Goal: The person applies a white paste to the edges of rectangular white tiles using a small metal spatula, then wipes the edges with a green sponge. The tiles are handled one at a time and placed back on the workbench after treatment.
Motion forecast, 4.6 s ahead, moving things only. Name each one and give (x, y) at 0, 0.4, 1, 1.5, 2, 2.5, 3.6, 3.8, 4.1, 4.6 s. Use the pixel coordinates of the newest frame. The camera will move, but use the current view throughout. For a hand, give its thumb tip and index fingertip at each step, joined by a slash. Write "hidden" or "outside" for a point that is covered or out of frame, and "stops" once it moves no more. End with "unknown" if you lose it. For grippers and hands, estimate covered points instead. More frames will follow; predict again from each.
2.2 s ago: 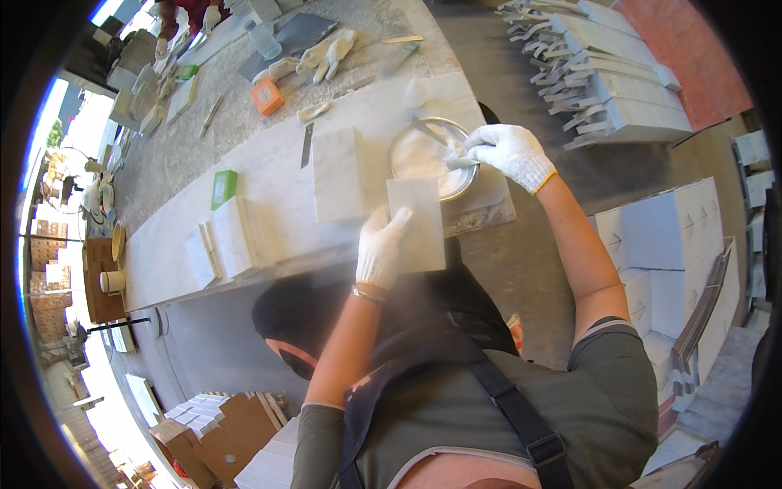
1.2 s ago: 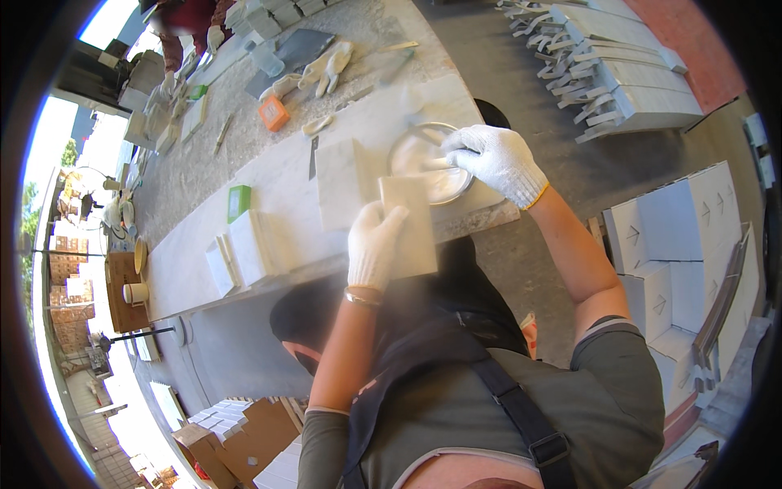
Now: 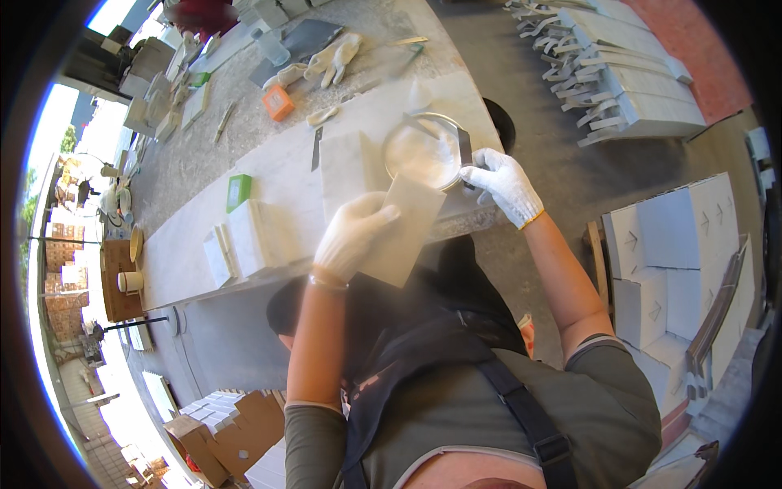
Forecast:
white rectangular marble tile: (402, 230) (476, 214) (508, 191) stops
small flat metal spatula: (466, 152) (540, 150) (539, 186) (534, 184) (531, 188) (540, 201) (532, 196) (526, 197) (547, 193) (535, 197)
left hand: (395, 209)/(400, 205) (472, 213)/(477, 206) (505, 180)/(498, 174) (506, 217)/(506, 184) (507, 219)/(503, 176) stops
right hand: (462, 169)/(466, 169) (544, 168)/(541, 165) (547, 198)/(543, 192) (545, 202)/(541, 183) (543, 197)/(534, 180) (555, 210)/(546, 193) (546, 205)/(537, 189) (540, 206)/(532, 190) (560, 208)/(554, 194) (550, 208)/(547, 200)

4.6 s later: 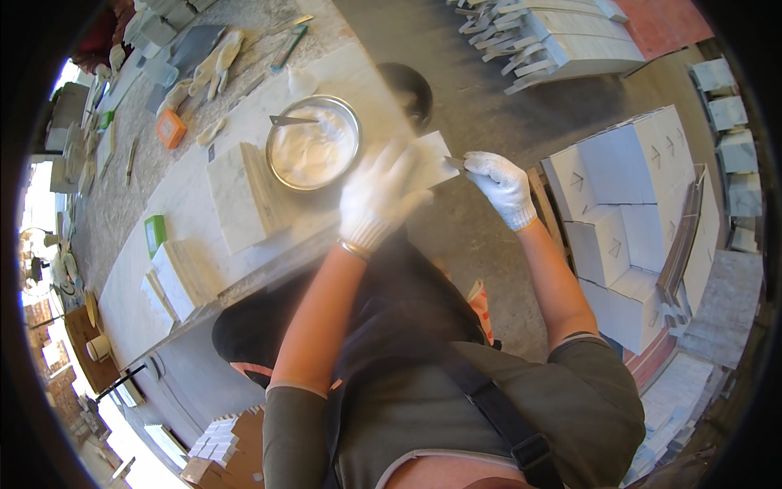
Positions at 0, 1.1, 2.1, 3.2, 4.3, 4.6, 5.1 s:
small flat metal spatula: (457, 164) (440, 161) hidden hidden hidden hidden (439, 186)
right hand: (476, 172)/(471, 164) (459, 163)/(449, 152) (449, 164)/(438, 151) (443, 149)/(430, 136) (443, 151)/(430, 137) (445, 152)/(432, 140) (449, 165)/(436, 151)

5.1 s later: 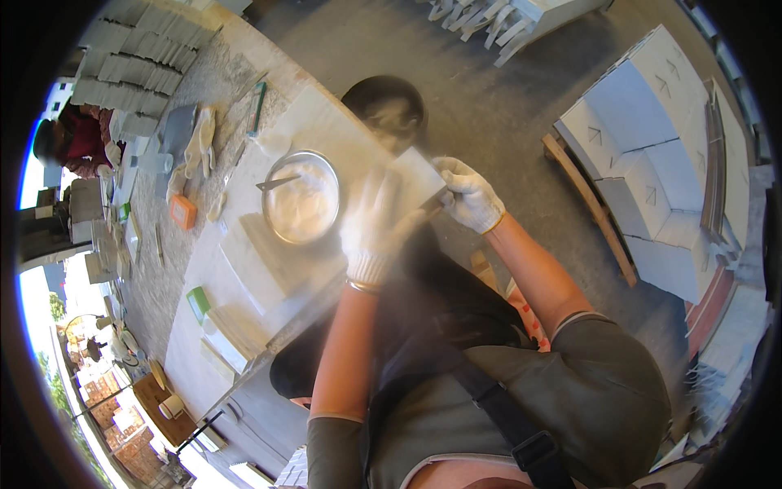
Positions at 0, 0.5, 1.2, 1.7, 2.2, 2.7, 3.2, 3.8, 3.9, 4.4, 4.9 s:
white rectangular marble tile: (409, 182) (409, 182) (409, 181) (409, 183) (411, 182) (425, 186) (416, 246) (408, 259) (408, 260) (411, 195) (422, 183)
small flat metal spatula: (440, 197) (438, 197) (439, 196) (439, 195) (488, 149) (485, 135) (473, 143) (473, 149) (474, 150) (489, 120) (334, 165)
right hand: (443, 173)/(428, 162) (447, 165)/(433, 152) (434, 157)/(419, 149) (442, 192)/(437, 170) (500, 162)/(499, 144) (499, 155)/(495, 131) (488, 160)/(481, 140) (489, 164)/(483, 148) (489, 164)/(484, 149) (502, 133)/(494, 118) (351, 161)/(343, 151)

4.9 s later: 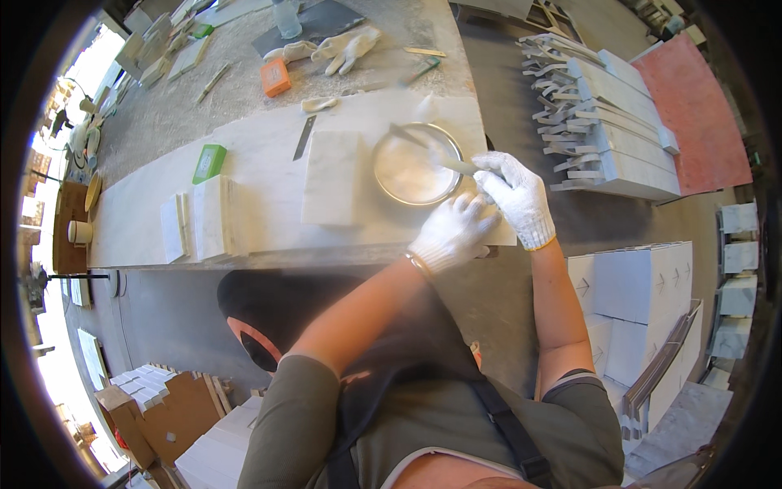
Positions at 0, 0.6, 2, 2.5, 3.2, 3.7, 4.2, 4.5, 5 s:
green sponge block: (209, 163) (209, 163) (209, 163) (203, 138) (527, 228) (520, 213) (522, 214) (520, 215) (521, 226)
left hand: (483, 252)/(490, 217) (485, 252)/(494, 215) (507, 221)/(518, 211) (502, 258)/(506, 222) (485, 248)/(487, 209) stops
right hand: (481, 176)/(478, 164) (464, 142)/(468, 135) (225, 147)/(203, 145) (221, 153)/(211, 124) (527, 228)/(529, 204) (512, 213)/(528, 192) (517, 212)/(527, 193) (523, 208)/(526, 195) (514, 224)/(527, 202)

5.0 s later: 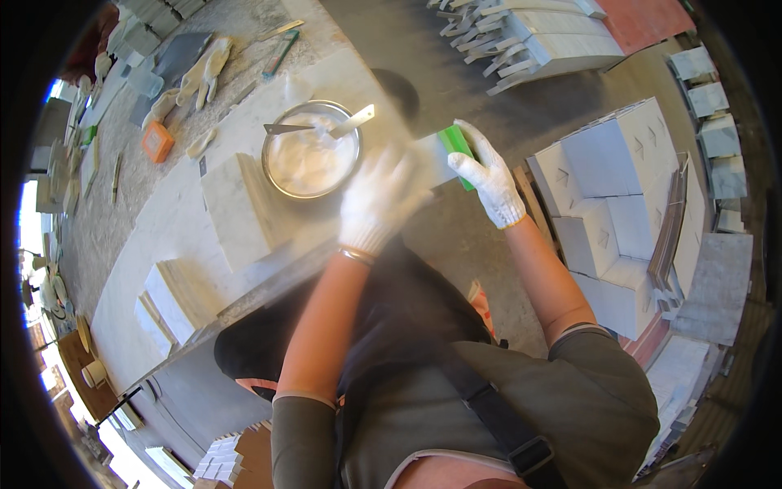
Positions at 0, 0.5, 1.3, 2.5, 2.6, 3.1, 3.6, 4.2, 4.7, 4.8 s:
green sponge block: (459, 155) (461, 157) (447, 144) (457, 160) (454, 150) (443, 129) (444, 140) (460, 142) stops
right hand: (449, 157)/(455, 126) (457, 155)/(458, 127) (442, 149)/(453, 117) (452, 159)/(456, 129) (447, 154)/(452, 127) (435, 138)/(443, 108) (448, 137)/(443, 123) (469, 134)/(465, 120) (457, 130)/(463, 120) (457, 134)/(463, 122)

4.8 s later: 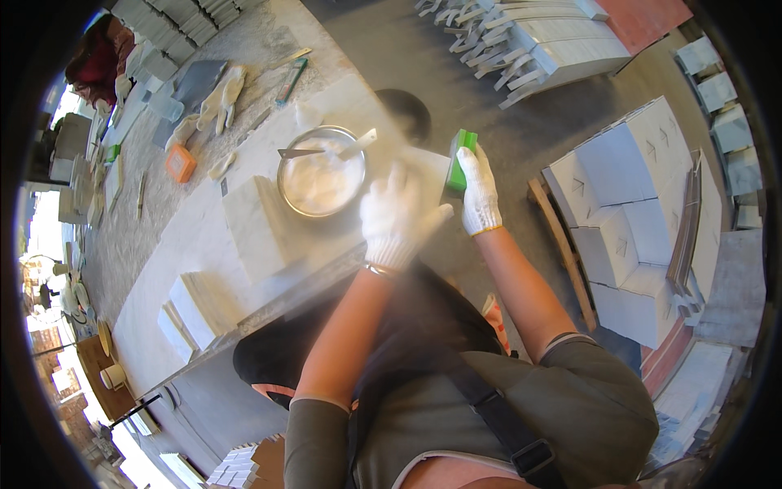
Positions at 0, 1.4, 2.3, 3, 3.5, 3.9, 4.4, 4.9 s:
white rectangular marble tile: (420, 185) (434, 208) (425, 224) (415, 225) (410, 222) (304, 212) (206, 249) (200, 246)
green sponge block: (461, 160) (382, 92) (354, 110) stops
left hand: (441, 211)/(410, 180) (441, 245)/(414, 198) (431, 261)/(412, 216) (419, 263)/(406, 220) (412, 260)/(403, 218) (336, 251)/(292, 221) (234, 254)/(209, 255) (227, 256)/(192, 255)
right hand: (460, 151)/(468, 138) (377, 89)/(388, 72) (458, 149)/(458, 119) (473, 219)/(443, 183) (456, 220)/(433, 181) (451, 192)/(435, 174) (432, 193)/(424, 183) (432, 190)/(425, 180)

